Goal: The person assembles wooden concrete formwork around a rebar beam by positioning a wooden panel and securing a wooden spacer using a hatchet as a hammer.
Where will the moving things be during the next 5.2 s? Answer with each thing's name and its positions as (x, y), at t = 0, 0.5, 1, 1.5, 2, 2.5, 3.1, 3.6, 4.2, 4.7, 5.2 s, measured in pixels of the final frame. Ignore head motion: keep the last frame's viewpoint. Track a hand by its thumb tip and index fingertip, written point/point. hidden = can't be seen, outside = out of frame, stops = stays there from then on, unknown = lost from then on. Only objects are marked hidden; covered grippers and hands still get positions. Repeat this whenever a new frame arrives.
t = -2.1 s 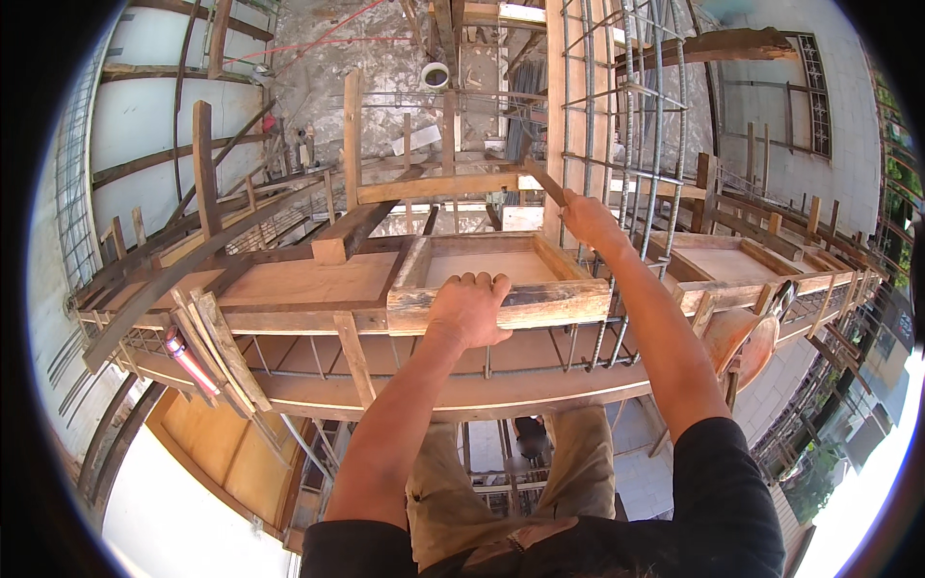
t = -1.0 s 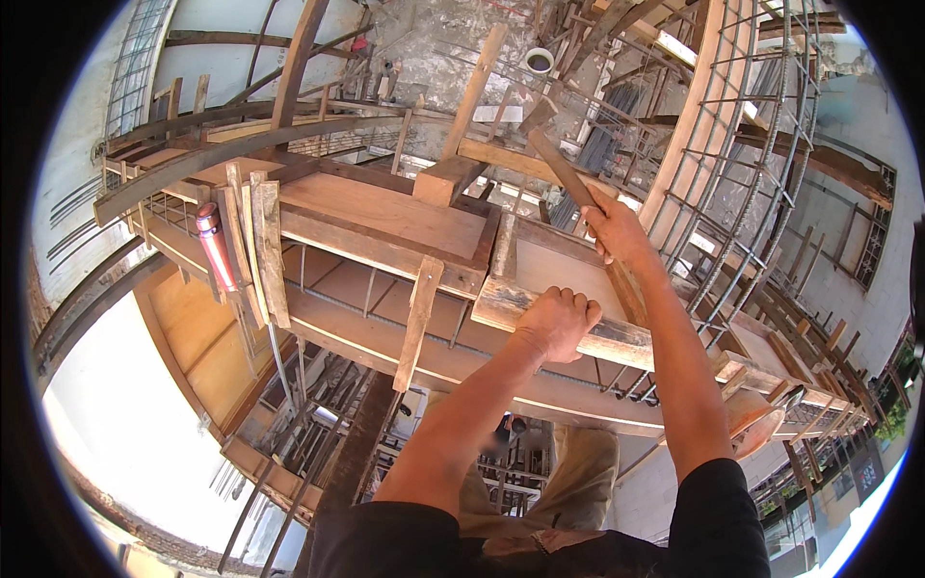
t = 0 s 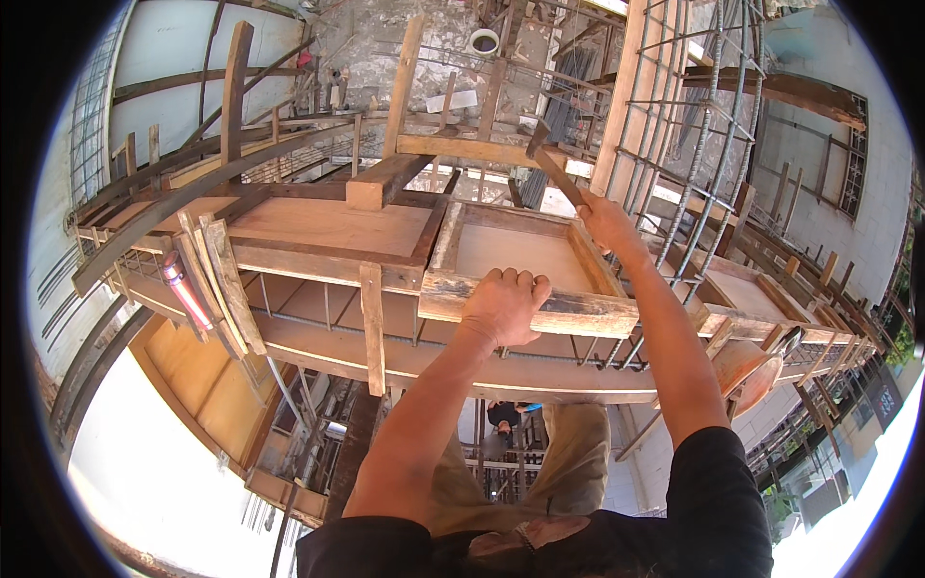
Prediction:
wooden-handled hatchet: (567, 186) (611, 203) (592, 216) (496, 212) (582, 232) (609, 381) (596, 392) (615, 364) (615, 335) (634, 339) (500, 358)
timber-framed plywood formwork panel: (523, 264) (536, 262) (528, 264) (512, 261) (529, 263) (537, 270) (528, 269) (538, 259) (538, 258) (543, 249) (539, 243)
left hand: (532, 332)/(536, 282) (536, 329)/(542, 279) (530, 328)/(533, 279) (533, 329)/(537, 280) (535, 327)/(541, 277) (526, 320)/(530, 273) (512, 314)/(513, 263) (503, 306)/(509, 255) (494, 285)/(505, 236) (505, 278)/(510, 230) (508, 271)/(516, 222)
right hand: (580, 213)/(581, 205) (622, 230)/(624, 223) (605, 226)/(603, 222) (515, 232)/(512, 220) (585, 338)/(602, 304) (578, 390)/(583, 390) (577, 394)/(577, 392) (593, 373)/(601, 370) (596, 360)/(607, 353) (604, 367)/(611, 361) (473, 390)/(483, 372)

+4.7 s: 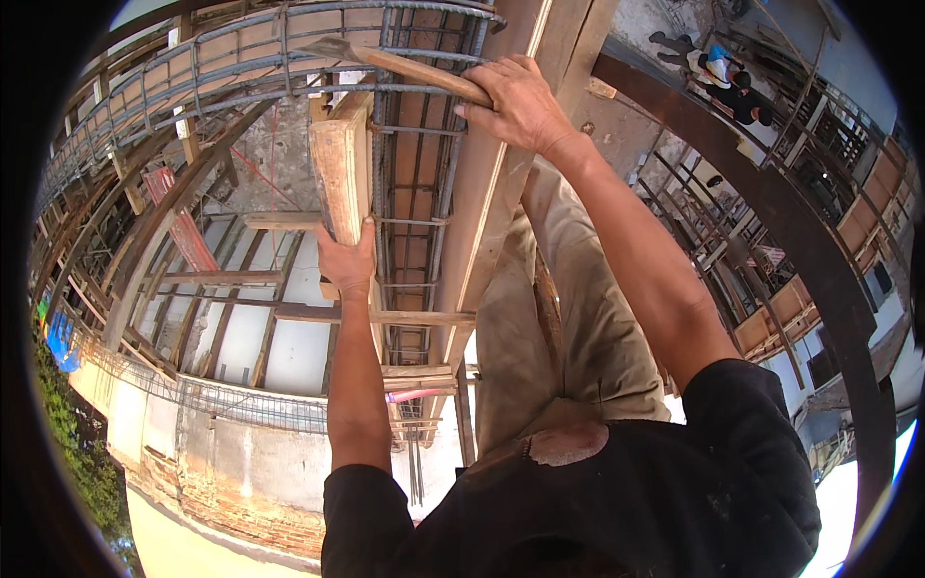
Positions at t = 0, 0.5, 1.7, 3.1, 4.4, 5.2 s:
wooden-handled hatchet: (413, 69) (434, 247) (405, 159) (397, 160) (417, 168) (413, 191)
left hand: (368, 221)/(326, 224) (359, 222)/(319, 219) (361, 188)/(309, 186) (354, 187)/(309, 186) (351, 187)/(306, 189) (364, 176)/(314, 175)
right hand: (459, 117)/(467, 90) (446, 294)/(451, 263) (399, 166)/(401, 159) (390, 170)/(397, 158) (400, 198)/(418, 179) (400, 173)/(398, 181)

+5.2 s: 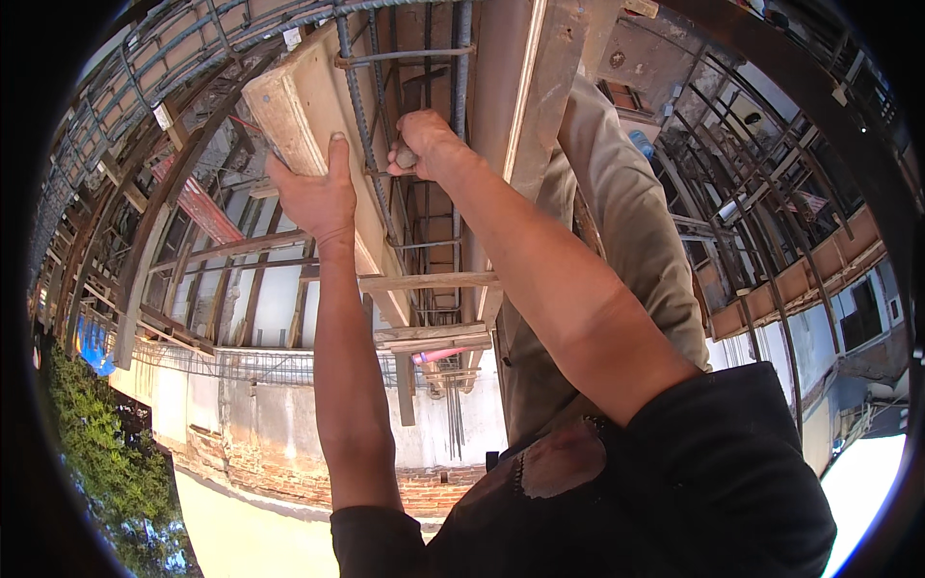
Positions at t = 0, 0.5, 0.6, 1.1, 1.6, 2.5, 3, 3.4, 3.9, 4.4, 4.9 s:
wooden-handled hatchet: (406, 144) (394, 146) (402, 144) (403, 157) (489, 280) (651, 204) (617, 197) (623, 195) (633, 183) (644, 168) (635, 166)
timber-framed plywood formwork panel: (318, 127) (301, 152) (305, 151) (304, 158) (297, 160) (315, 140) (318, 133) (320, 139) (336, 169) (340, 174) (332, 175)
left hand: (332, 143)/(278, 157) (323, 161)/(262, 177) (323, 158)/(263, 173) (323, 159)/(264, 173) (317, 160)/(266, 167) (338, 176)/(278, 179) (352, 173)/(298, 171) (359, 177)/(302, 172) (360, 163)/(312, 163) (363, 154)/(319, 155) (361, 156)/(311, 159)
right hand: (387, 128)/(386, 137) (403, 177)/(407, 158) (411, 181)/(418, 149) (435, 222)/(441, 167) (568, 356)/(549, 291) (675, 294)/(679, 232) (655, 297)/(659, 227) (663, 288)/(664, 218) (671, 277)/(663, 212) (684, 249)/(678, 212) (671, 256)/(679, 234)

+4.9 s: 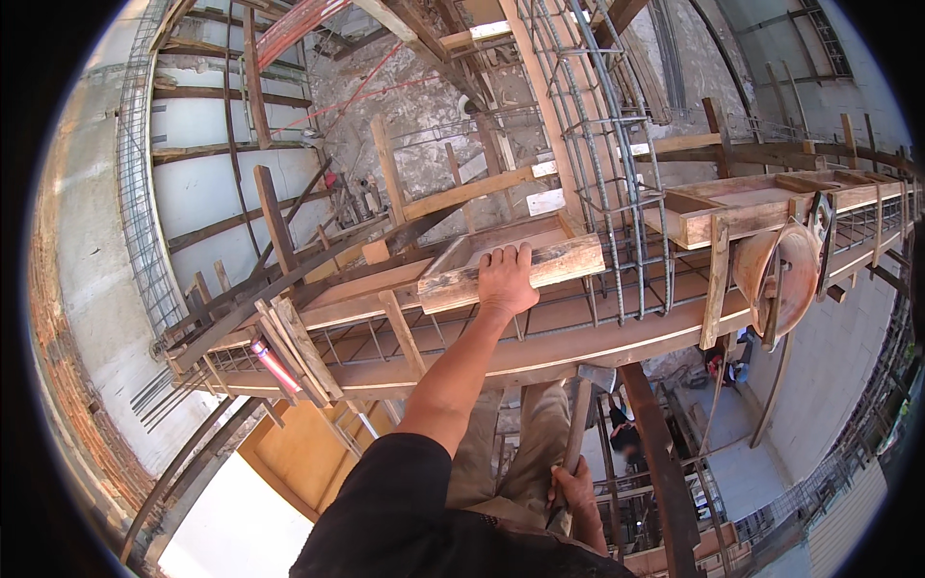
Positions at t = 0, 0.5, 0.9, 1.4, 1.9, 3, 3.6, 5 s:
wooden-handled hatchet: (578, 423) (622, 382) (618, 373) (562, 371) (562, 331) (533, 280) (520, 290) (523, 289)
timber-framed plywood formwork panel: (509, 262) (505, 259) (506, 260) (508, 258) (507, 258) (525, 244) (515, 235) (523, 232)
left hand: (526, 283)/(524, 248) (520, 288)/(518, 251) (524, 291)/(519, 250) (531, 287)/(527, 249) (536, 280)/(533, 248) (502, 268)/(496, 224) (502, 261)/(492, 219) (501, 257)/(497, 212)
right hand: (554, 466)/(563, 461) (597, 425)/(608, 427) (595, 417)/(603, 413) (569, 426)/(578, 404) (569, 341)/(563, 342) (525, 288)/(521, 280) (514, 287)/(512, 284) (501, 278)/(495, 275)

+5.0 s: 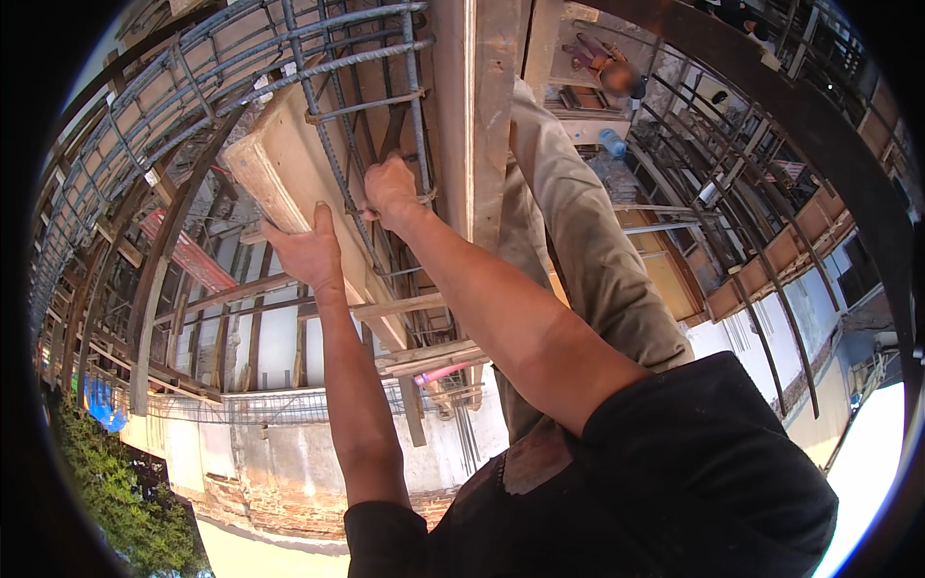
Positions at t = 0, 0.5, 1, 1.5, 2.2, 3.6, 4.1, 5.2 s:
wooden-handled hatchet: (392, 142) (372, 187) (380, 194) (383, 173) (442, 282) (376, 205) (374, 191) (377, 198)
timber-framed plywood formwork panel: (292, 176) (289, 179) (287, 185) (304, 184) (304, 187) (297, 203) stops
left hand: (317, 211)/(266, 220) (317, 209)/(264, 218) (317, 210)/(262, 217) (334, 230)/(285, 239) (334, 225)/(285, 241) (335, 238)/(279, 243) stops
right hand: (363, 182)/(364, 181) (366, 178)/(363, 181) (365, 183)/(362, 179) (404, 224)/(412, 189) (467, 323)/(469, 286) (383, 226)/(390, 218) (379, 218)/(387, 206) (385, 219)/(397, 207)

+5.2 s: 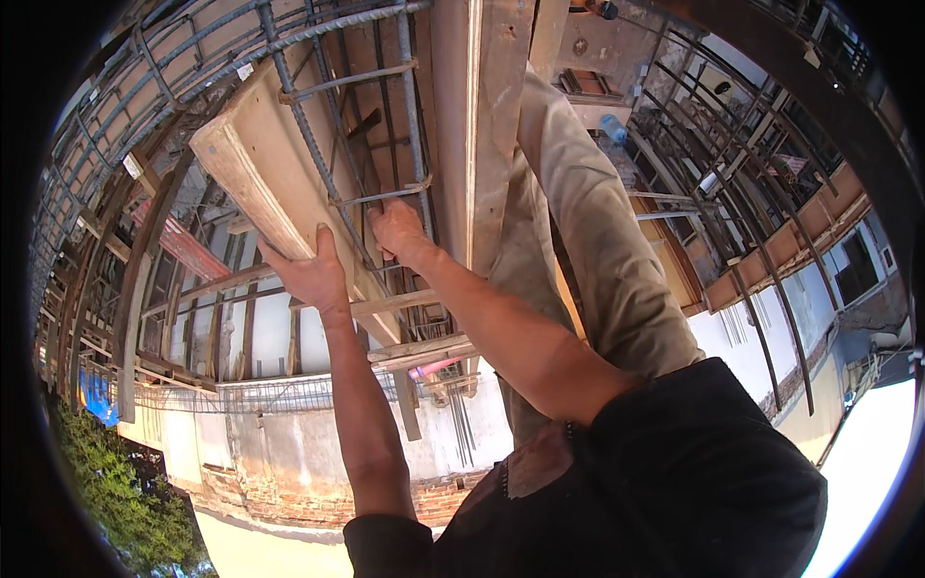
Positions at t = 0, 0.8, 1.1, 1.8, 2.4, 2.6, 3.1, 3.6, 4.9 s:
wooden-handled hatchet: (370, 181) (396, 186) (415, 224) (444, 288) (361, 348) (361, 298) (386, 206) (366, 134) (334, 130)
timber-framed plywood formwork panel: (277, 185) (290, 167) (289, 167) (304, 178) (315, 181) (316, 169) (318, 163) (323, 162) (279, 163)
left hand: (321, 224)/(261, 233) (328, 223)/(280, 223) (326, 224)/(272, 223) (290, 228)/(291, 214) (284, 245)/(306, 235) (295, 235)/(308, 227) (288, 236)/(305, 223) (297, 235)/(312, 224) (311, 170)/(239, 186)
right hand: (378, 204)/(391, 191) (409, 241)/(421, 215) (436, 265)/(444, 243) (545, 327)/(539, 293) (441, 342)/(435, 299) (435, 298)/(434, 264) (468, 236)/(480, 207) (459, 173)/(482, 139) (422, 176)/(456, 147)

